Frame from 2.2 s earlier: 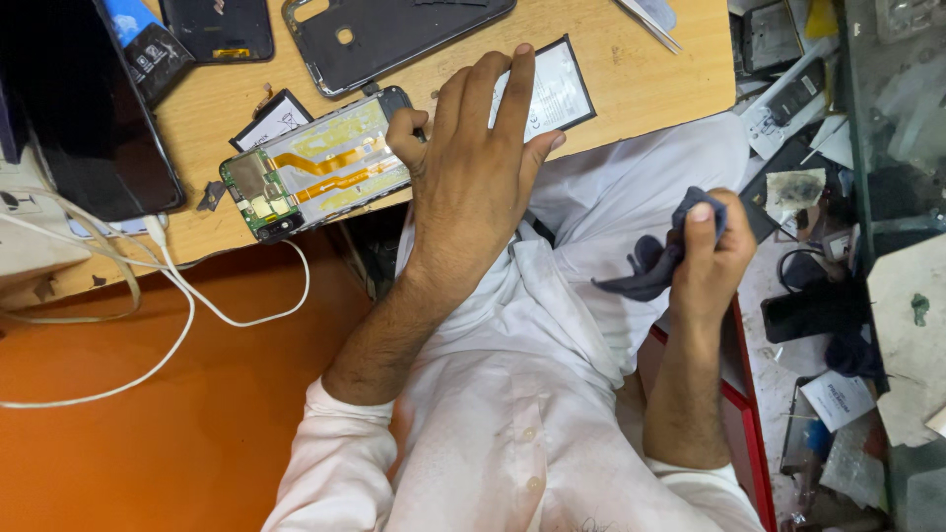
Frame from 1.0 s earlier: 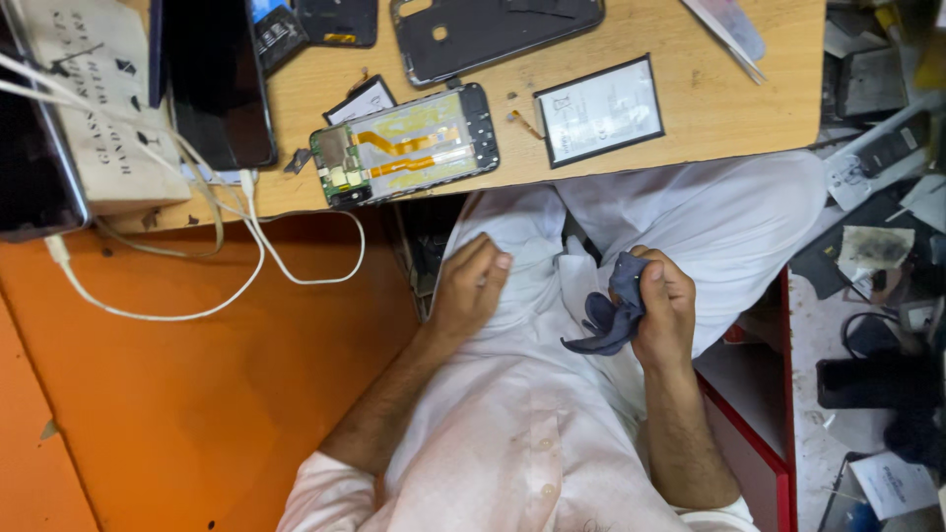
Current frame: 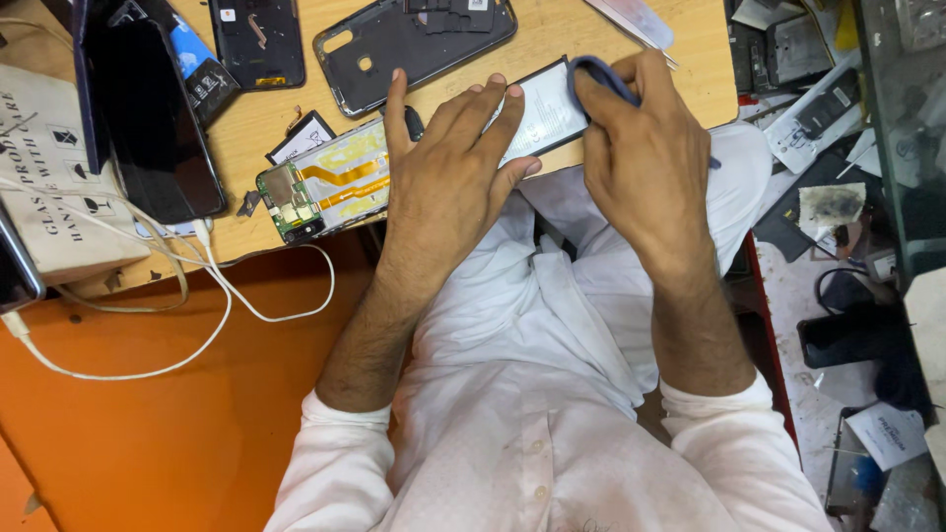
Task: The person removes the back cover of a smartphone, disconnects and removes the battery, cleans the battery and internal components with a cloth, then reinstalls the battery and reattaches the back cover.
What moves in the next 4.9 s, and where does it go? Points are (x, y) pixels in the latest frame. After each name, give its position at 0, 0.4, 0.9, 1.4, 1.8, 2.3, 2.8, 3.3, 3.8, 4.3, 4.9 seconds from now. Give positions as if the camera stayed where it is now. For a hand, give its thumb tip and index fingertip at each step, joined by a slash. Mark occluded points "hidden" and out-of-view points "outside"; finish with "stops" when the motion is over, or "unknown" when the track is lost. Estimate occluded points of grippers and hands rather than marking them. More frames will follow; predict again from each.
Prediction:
blue-grey cloth: (603, 81) (620, 200) (618, 132) (545, 153) (553, 101) (527, 130) (508, 133) (514, 131) (555, 104) (657, 280) (641, 295)
left hand: (536, 169)/(512, 91) (532, 166)/(503, 85) (520, 187)/(491, 90) (510, 183)/(481, 76) (508, 180)/(459, 61) (508, 177)/(450, 65) (506, 177)/(450, 66) (510, 177)/(450, 71) (511, 178)/(451, 72) (640, 303)/(662, 234) (641, 268)/(612, 238)
right hand: (598, 124)/(580, 82) (629, 212)/(614, 183) (589, 183)/(586, 136) (547, 192)/(531, 140) (540, 160)/(524, 101) (535, 170)/(514, 112) (538, 168)/(523, 109) (517, 174)/(507, 117) (534, 142)/(518, 80) (659, 286)/(650, 271) (652, 326)/(649, 290)

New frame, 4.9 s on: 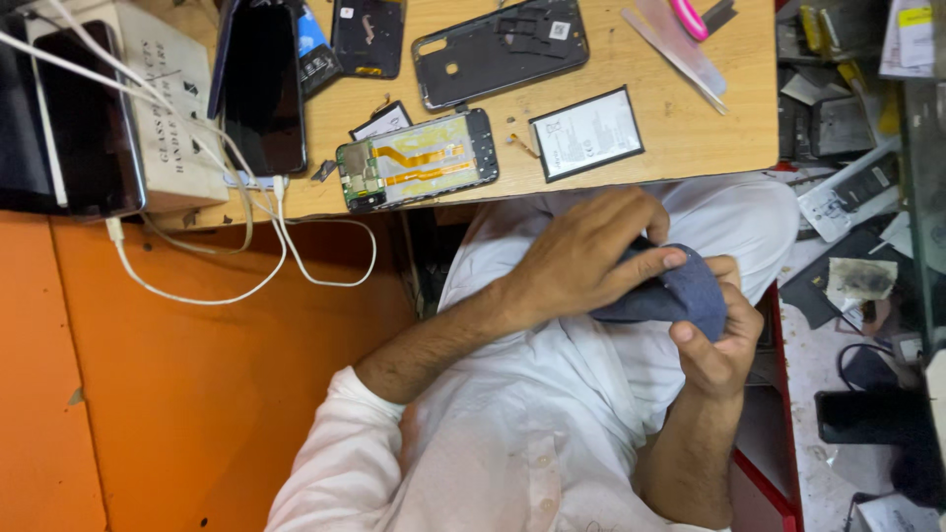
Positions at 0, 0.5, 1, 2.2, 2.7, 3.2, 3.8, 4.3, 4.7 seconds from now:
blue-grey cloth: (674, 296) (754, 320) (737, 314) (733, 313) (734, 318) (696, 185) (581, 116) (617, 102) (580, 123)
right hand: (681, 328)/(681, 300) (814, 318)/(802, 308) (799, 295)/(800, 301) (791, 292)/(796, 297) (784, 300)/(784, 296) (685, 199)/(693, 175) (594, 129)/(578, 104) (605, 138)/(586, 120) (603, 146)/(588, 129)

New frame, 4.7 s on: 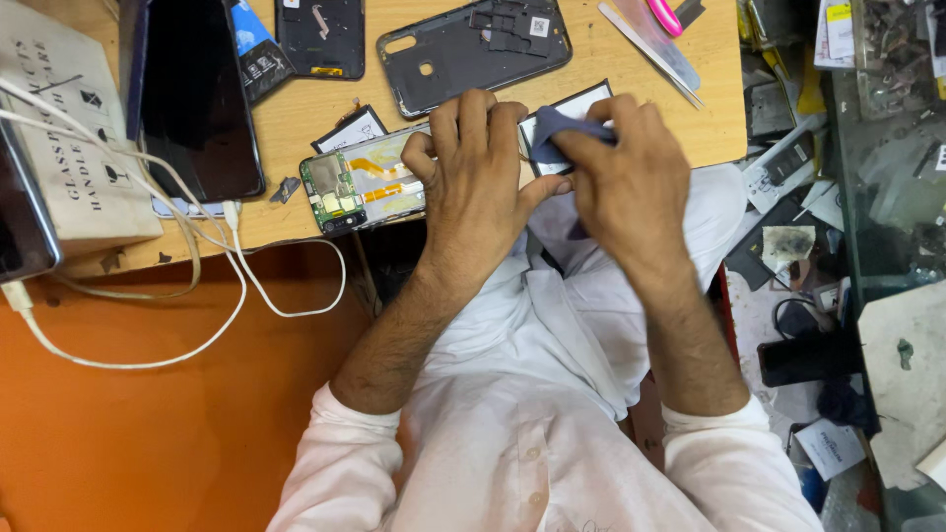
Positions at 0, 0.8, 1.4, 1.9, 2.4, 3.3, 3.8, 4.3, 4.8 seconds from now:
blue-grey cloth: (562, 133) (568, 137) (552, 166) (632, 159) (628, 180) (560, 168) (647, 270) (650, 241) (657, 178)
white-labelled phone battery: (569, 132) (572, 132) (576, 135) (574, 132) (580, 129) (581, 122) (607, 145) (570, 149) (590, 151)
left hand: (567, 193)/(520, 113) (571, 192)/(522, 112) (554, 191)/(509, 92) (566, 206)/(544, 114) (557, 208)/(546, 113) (548, 202)/(543, 110) (570, 187)/(561, 149) (552, 112)/(529, 127) (594, 205)/(581, 132)
right hand: (588, 158)/(571, 140) (588, 153)/(574, 132) (567, 181)/(547, 162) (633, 192)/(614, 174) (616, 207)/(598, 181) (573, 202)/(556, 179) (673, 242)/(668, 231) (640, 222)/(654, 204) (635, 191)/(653, 166)

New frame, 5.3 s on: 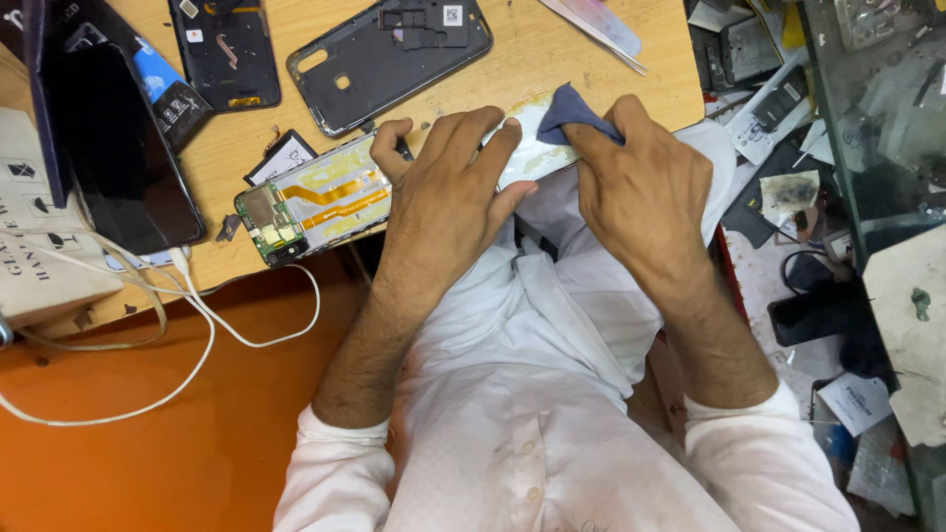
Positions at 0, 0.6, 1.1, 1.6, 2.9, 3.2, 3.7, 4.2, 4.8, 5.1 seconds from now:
blue-grey cloth: (573, 115) (568, 101) (568, 97) (632, 226) (614, 213) (574, 110) (665, 253) (565, 10) outside outside
white-labelled phone battery: (532, 139) (535, 137) (539, 147) (544, 134) (535, 142) (536, 148) (532, 149) (529, 272) (496, 329) (555, 298)
left hand: (530, 193)/(512, 131) (532, 188)/(511, 129) (534, 187)/(511, 128) (537, 190)/(516, 128) (531, 192)/(513, 131) (532, 195)/(517, 131) (528, 205)/(510, 134) (508, 275)/(505, 256) (500, 329)/(473, 278) (414, 276)/(368, 223)
right hand: (587, 153)/(571, 128) (591, 139)/(571, 112) (597, 128)/(576, 102) (631, 191)/(626, 166) (607, 153)/(595, 118) (590, 110)/(569, 76) (675, 225)/(689, 190) outside (500, 368)/(488, 284) (535, 328)/(551, 264)

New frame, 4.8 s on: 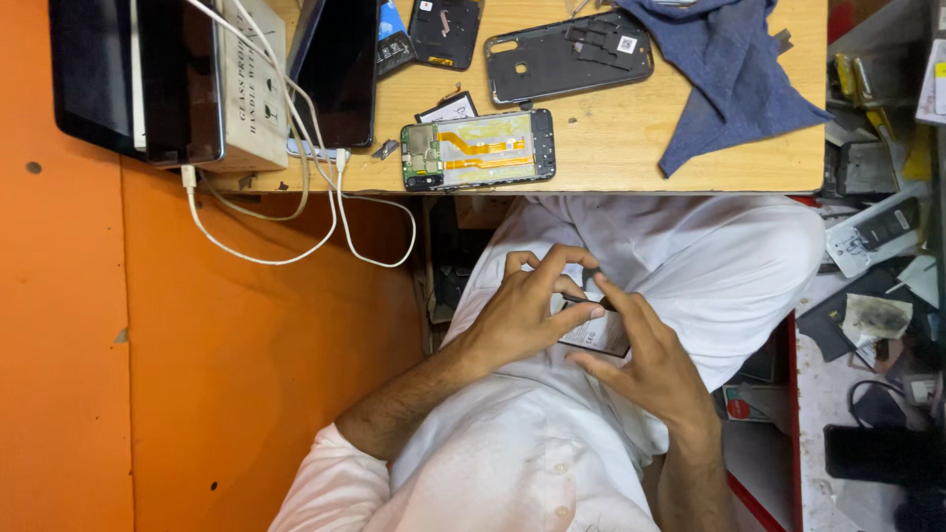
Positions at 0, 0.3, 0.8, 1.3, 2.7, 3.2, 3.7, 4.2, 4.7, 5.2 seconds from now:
white-labelled phone battery: (591, 318) (646, 320) (706, 315) (748, 297) (689, 129) (722, 190) (685, 162) (688, 164) (666, 168) (658, 172)
opened smartphone with exposed circuit board: (477, 151) (477, 151) (513, 143) (671, 153) (678, 141) (699, 186) (683, 144) (692, 143) (673, 154) (666, 158)
left hand: (599, 315)/(593, 264) (551, 240)/(537, 184) (488, 195)/(479, 106) (625, 197)/(651, 96) (619, 189)/(623, 107) (624, 223)/(625, 100) (675, 145)/(659, 68) (686, 170)/(671, 57) (675, 130)/(670, 73) (675, 136)/(668, 84)
right hand: (576, 359)/(598, 279) (615, 341)/(655, 288) (668, 339)/(720, 287) (720, 332)/(749, 267) (685, 122)/(666, 85) (753, 169)/(731, 141) (686, 200)/(740, 145) (727, 165)/(759, 137) (717, 152)/(763, 129) (719, 140)/(736, 118)

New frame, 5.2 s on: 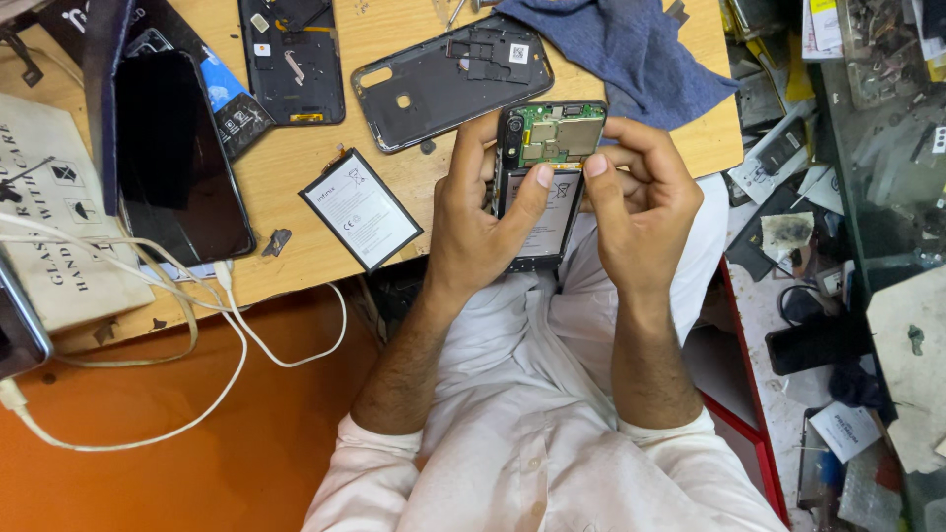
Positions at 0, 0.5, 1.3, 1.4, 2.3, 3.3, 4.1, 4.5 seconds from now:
blue-grey cloth: (639, 53) (639, 53) (639, 53) (639, 53) (639, 53) (639, 53) (610, 57) (767, 13)
white-labelled phone battery: (541, 211) (536, 214) (527, 219) (527, 219) (532, 222) (571, 153) (511, 173) (495, 148)
opened smartphone with exposed circuit board: (545, 186) (540, 187) (532, 193) (532, 193) (534, 193) (577, 124) (507, 149) (482, 127)
left hand: (546, 171)/(520, 113) (544, 178)/(520, 119) (536, 180)/(512, 125) (538, 180)/(512, 131) (524, 171)/(505, 122) (551, 193)/(530, 132) (483, 155)/(484, 127) (447, 116)/(451, 68)
right hand: (595, 157)/(606, 126) (589, 158)/(605, 136) (581, 160)/(596, 132) (579, 158)/(596, 129) (570, 150)/(586, 119) (576, 200)/(610, 86) (641, 80)/(671, 46) outside

